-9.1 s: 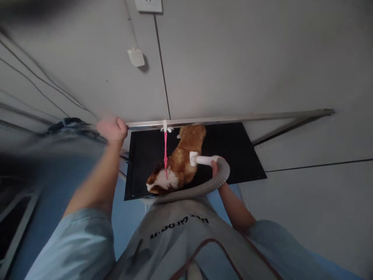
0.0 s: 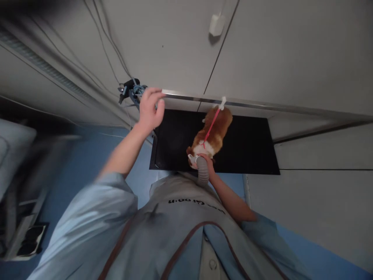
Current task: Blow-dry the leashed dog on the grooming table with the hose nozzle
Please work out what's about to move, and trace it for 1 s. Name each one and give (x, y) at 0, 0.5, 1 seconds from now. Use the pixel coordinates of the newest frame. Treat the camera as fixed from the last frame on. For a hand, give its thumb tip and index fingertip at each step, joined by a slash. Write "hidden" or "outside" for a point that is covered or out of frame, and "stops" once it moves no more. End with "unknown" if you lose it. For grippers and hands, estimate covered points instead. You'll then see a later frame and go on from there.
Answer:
white dryer nozzle with grey ribbed hose: (197, 162) (193, 153) (191, 136)
left hand: (164, 98)/(163, 99) (165, 74)/(165, 84) (164, 71)/(164, 81)
right hand: (192, 162)/(195, 156) (187, 159)/(182, 158) (179, 140)/(176, 137)

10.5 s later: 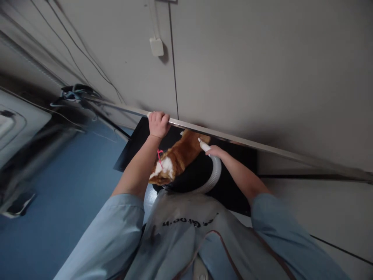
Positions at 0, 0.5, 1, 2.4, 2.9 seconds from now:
white dryer nozzle with grey ribbed hose: (206, 147) (185, 163) (182, 184) (188, 190) (189, 201)
left hand: (168, 122)/(169, 117) (169, 123)/(170, 117) (184, 133)/(185, 123) (190, 134)/(179, 130) (215, 145)/(203, 137)
right hand: (205, 155)/(208, 151) (187, 178)/(187, 171) (187, 193)/(186, 185) (186, 198)/(189, 190) (186, 215)/(189, 205)

